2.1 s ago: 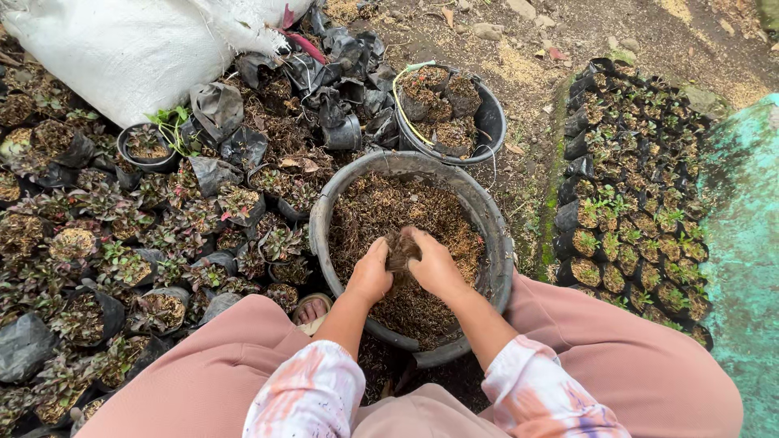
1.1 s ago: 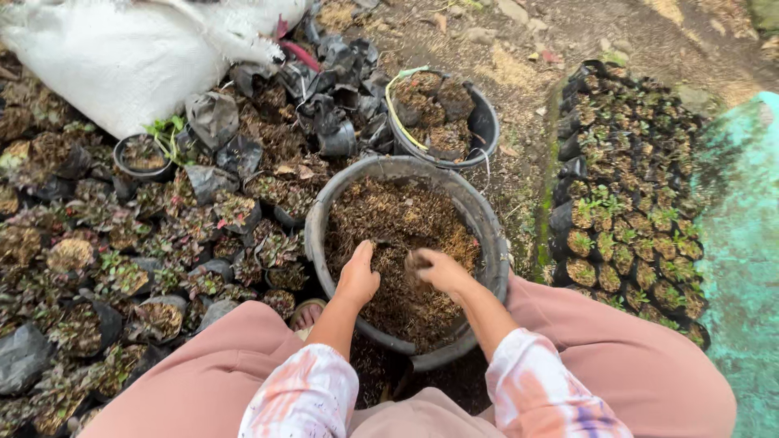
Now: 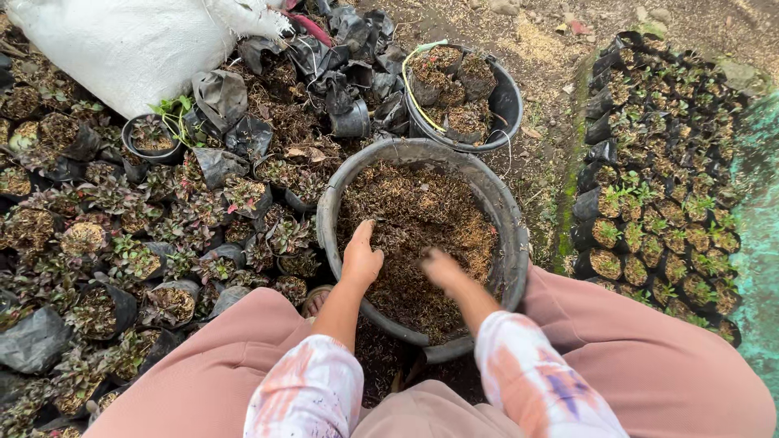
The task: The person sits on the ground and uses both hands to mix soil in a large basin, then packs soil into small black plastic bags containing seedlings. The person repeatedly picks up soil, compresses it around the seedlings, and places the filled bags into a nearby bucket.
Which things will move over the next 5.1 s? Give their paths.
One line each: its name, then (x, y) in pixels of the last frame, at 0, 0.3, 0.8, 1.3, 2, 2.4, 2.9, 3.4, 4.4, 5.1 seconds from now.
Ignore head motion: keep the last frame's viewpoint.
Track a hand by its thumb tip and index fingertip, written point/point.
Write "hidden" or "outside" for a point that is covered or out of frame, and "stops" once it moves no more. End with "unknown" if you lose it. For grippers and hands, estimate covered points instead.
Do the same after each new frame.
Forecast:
small black seedling bag filled with soil: (387, 240) (390, 240) (403, 244) (419, 261) (392, 246) (416, 229) (430, 255) (416, 269) (410, 249) (413, 242)
left hand: (378, 249)/(370, 219) (379, 251)/(373, 221) (390, 259)/(388, 227) (408, 272)/(423, 241) (380, 227)/(372, 211) (404, 226)/(407, 217) (400, 268)/(419, 243) (410, 256)/(411, 250) (399, 232)/(374, 218) (404, 240)/(403, 224)
right hand: (414, 262)/(422, 250) (388, 309)/(385, 283) (418, 243)/(411, 212) (428, 258)/(423, 228) (415, 255)/(409, 238) (428, 227)/(426, 211) (463, 240)/(451, 229) (478, 241)/(467, 231) (419, 250)/(408, 237) (425, 258)/(425, 240)

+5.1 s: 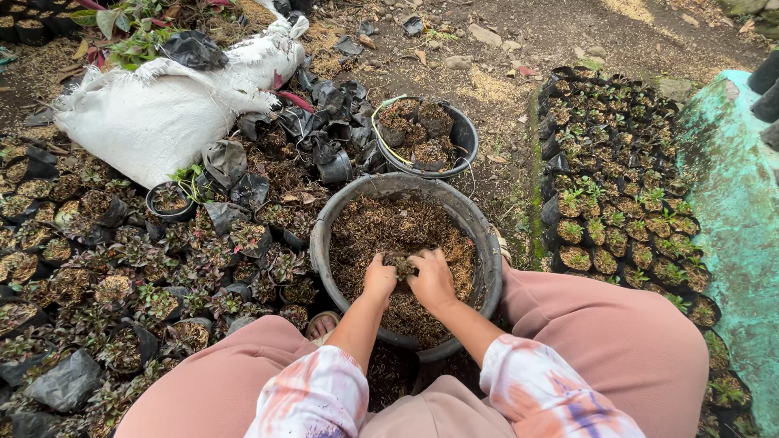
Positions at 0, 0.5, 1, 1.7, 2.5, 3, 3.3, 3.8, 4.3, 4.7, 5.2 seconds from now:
small black seedling bag filled with soil: (400, 266) (408, 274) (408, 280) (393, 267) (371, 270) (371, 273) (375, 269) (381, 272) (372, 271) (376, 275) (382, 268)
left hand: (392, 266)/(391, 253) (399, 277)/(403, 261) (394, 253)/(410, 268) (374, 256)/(386, 254) (354, 257)/(363, 253) (355, 259)/(361, 253) (358, 255)/(363, 252) (362, 255)/(368, 252) (353, 254)/(361, 257) (357, 257)/(363, 256) (363, 251)/(369, 250)
right hand: (412, 279)/(410, 262) (412, 283)/(415, 258) (421, 279)/(422, 254) (406, 267)/(403, 258) (409, 324)/(421, 308) (416, 267)/(408, 256) (411, 252)/(407, 233) (397, 258)/(391, 251) (403, 335)/(397, 320) (407, 258)/(399, 249) (402, 255)/(391, 242)

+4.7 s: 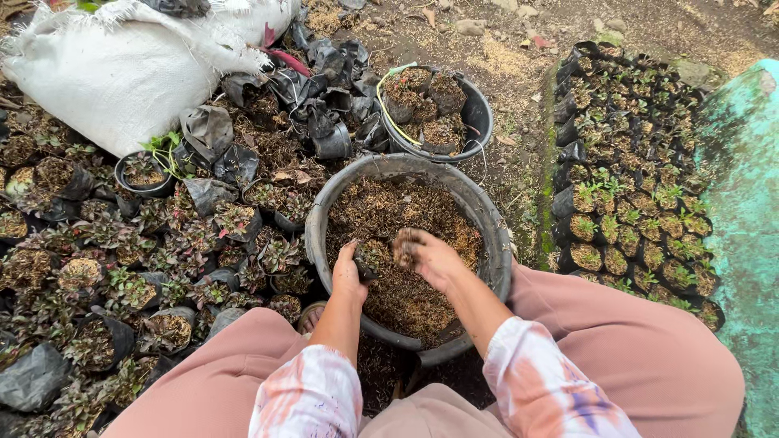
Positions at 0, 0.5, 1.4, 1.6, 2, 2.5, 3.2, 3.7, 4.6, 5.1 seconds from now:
small black seedling bag filled with soil: (372, 260) (380, 255) (404, 239) (399, 247) (401, 252) (382, 254) (368, 249) (377, 249) (397, 248) (415, 248)
left hand: (353, 240)/(359, 239) (360, 235)/(366, 234) (383, 245)/(380, 230) (384, 248)/(381, 231) (399, 260)/(388, 238) (390, 257)/(380, 239) (372, 247)/(360, 237) (379, 249)/(373, 236) (393, 252)/(394, 234) (399, 232)/(395, 222)
right hand: (407, 246)/(399, 234) (405, 244)/(393, 229) (419, 241)/(419, 205) (414, 251)/(409, 216) (411, 251)/(411, 219) (411, 235)/(402, 223) (406, 329)/(395, 307) (404, 255)/(386, 233) (420, 241)/(414, 225) (428, 254)/(424, 233)

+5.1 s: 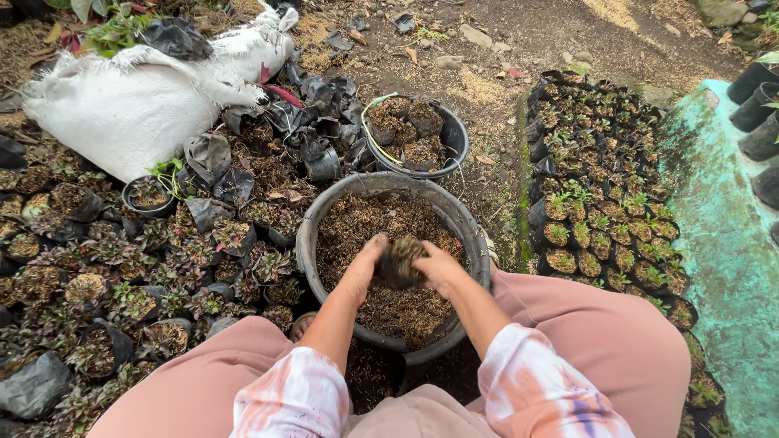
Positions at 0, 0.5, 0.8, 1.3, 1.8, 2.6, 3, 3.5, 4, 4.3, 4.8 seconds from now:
small black seedling bag filled with soil: (400, 262) (386, 254) (398, 252) (373, 268) (362, 272) (376, 273) (381, 274) (387, 277) (392, 266) (397, 273) (398, 282)
left hand: (384, 245)/(381, 238) (360, 237)/(378, 239) (389, 253)/(383, 235) (360, 253)/(368, 245) (351, 267)/(342, 253) (369, 253)/(363, 247) (381, 264)/(366, 249) (385, 267)/(382, 255) (384, 260)/(381, 247) (389, 266)/(392, 253) (397, 276)/(392, 257)
right hand: (413, 266)/(409, 248) (414, 243)/(408, 231) (422, 252)/(416, 229) (395, 261)/(379, 246) (377, 288)/(393, 263) (419, 288)/(417, 261) (405, 266)/(394, 245) (403, 265)/(391, 254) (411, 251)/(400, 241) (413, 267)/(410, 254) (406, 265)/(400, 253)

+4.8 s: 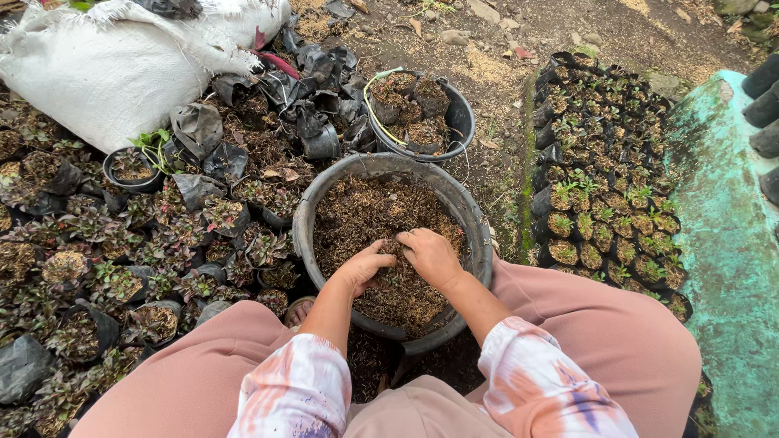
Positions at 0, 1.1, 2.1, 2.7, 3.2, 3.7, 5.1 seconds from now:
small black seedling bag filled with soil: (396, 268) (385, 230) (388, 242) (398, 240) (405, 250) (388, 235) (377, 253)
left hand: (395, 261)/(389, 241) (358, 219)/(376, 216) (362, 225)/(384, 225) (384, 226)/(384, 218) (395, 247)/(396, 228) (377, 232)/(375, 219) (374, 243)/(361, 231)
right hand: (405, 251)/(400, 239) (411, 244)/(404, 222) (415, 251)/(404, 239) (423, 244)/(420, 226) (417, 242)/(412, 223) (421, 230)/(416, 216) (410, 245)/(399, 230)

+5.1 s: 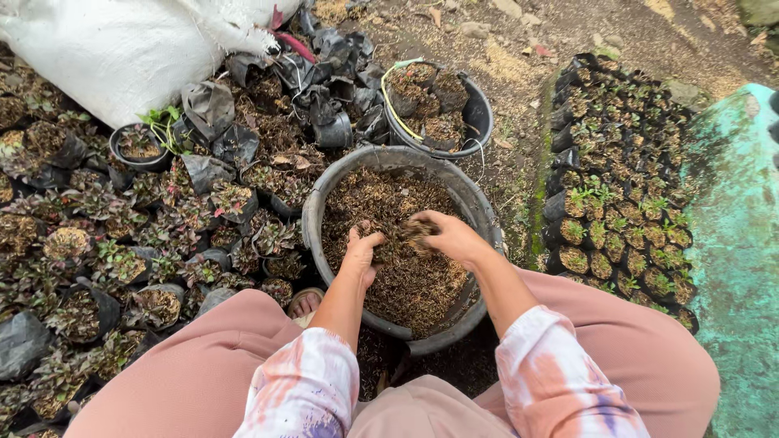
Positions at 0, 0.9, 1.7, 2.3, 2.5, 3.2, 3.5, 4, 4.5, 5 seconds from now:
small black seedling bag filled with soil: (383, 247) (398, 238) (403, 231) (414, 223) (423, 225) (418, 239) (424, 229) (400, 238) (485, 140) (490, 132)
left hand: (382, 237)/(368, 223) (388, 235)/(384, 225) (380, 219)/(397, 220) (384, 212)/(390, 202) (402, 219)/(400, 200) (400, 230)/(400, 216) (417, 229)/(416, 213) (394, 239)/(390, 225) (382, 207)/(373, 197) (420, 181)/(422, 160)
right hand: (419, 242)/(409, 226) (421, 229)/(409, 208) (431, 232)/(428, 211) (409, 241)/(445, 193) (423, 248)/(448, 194) (442, 234)/(437, 209) (417, 260)/(444, 202) (393, 258)/(411, 216) (479, 147)/(500, 125) (488, 141)/(500, 115)

